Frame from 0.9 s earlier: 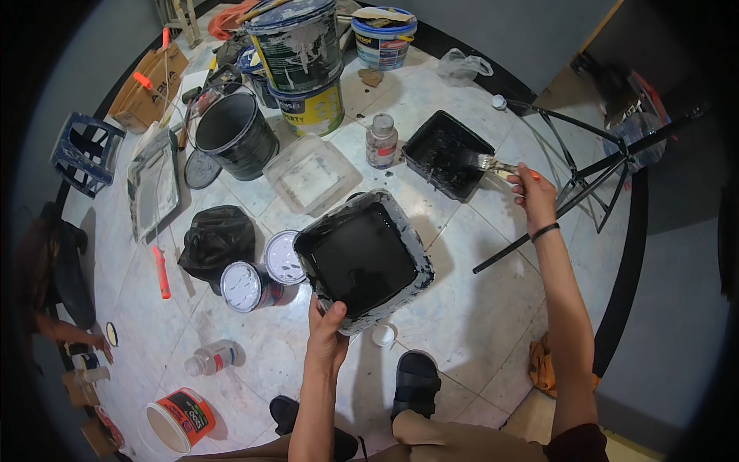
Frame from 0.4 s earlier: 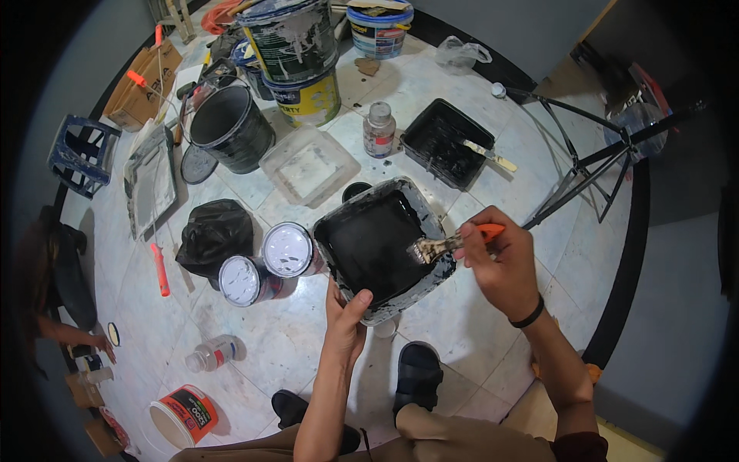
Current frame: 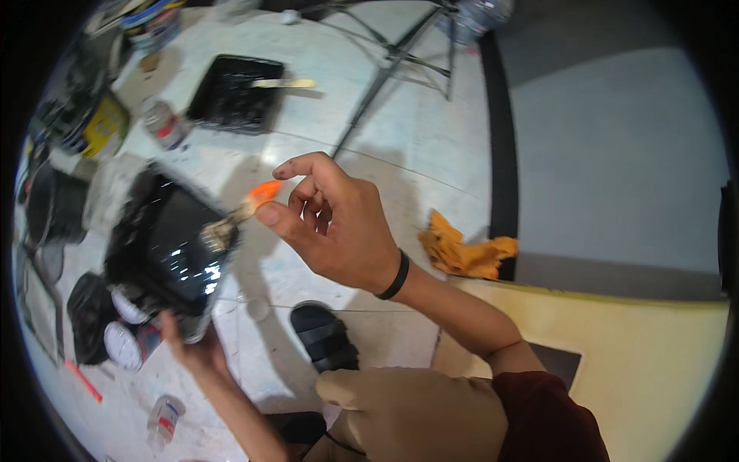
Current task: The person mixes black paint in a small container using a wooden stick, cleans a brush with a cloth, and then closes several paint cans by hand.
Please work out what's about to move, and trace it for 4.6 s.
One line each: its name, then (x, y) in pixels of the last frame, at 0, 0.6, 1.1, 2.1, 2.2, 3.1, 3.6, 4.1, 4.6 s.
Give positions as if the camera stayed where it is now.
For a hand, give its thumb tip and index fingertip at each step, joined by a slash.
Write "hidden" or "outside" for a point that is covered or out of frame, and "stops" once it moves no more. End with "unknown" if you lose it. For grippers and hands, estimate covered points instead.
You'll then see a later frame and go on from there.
square paint-stained container of black paint: (171, 248) (120, 258) (85, 420) hidden hidden hidden hidden hidden hidden
orange-handled paintbrush: (241, 211) (193, 202) (58, 326) hidden hidden hidden hidden hidden hidden
orange cloth: (464, 252) (455, 250) (402, 206) hidden hidden (363, 342) stops
white bottle cap: (259, 308) (259, 308) (259, 308) outside (151, 453) (158, 440) (156, 435) (157, 443) (158, 448)
left hand: (159, 314)/(158, 281) (108, 336)/(109, 299) unknown
right hand: (268, 213)/(296, 188) (434, 265)/(444, 246) (364, 240)/(358, 200) (143, 452)/(127, 447) (158, 440)/(143, 435) (173, 435)/(143, 418) (173, 432)/(144, 412) (170, 437)/(139, 418) (168, 444)/(148, 431)

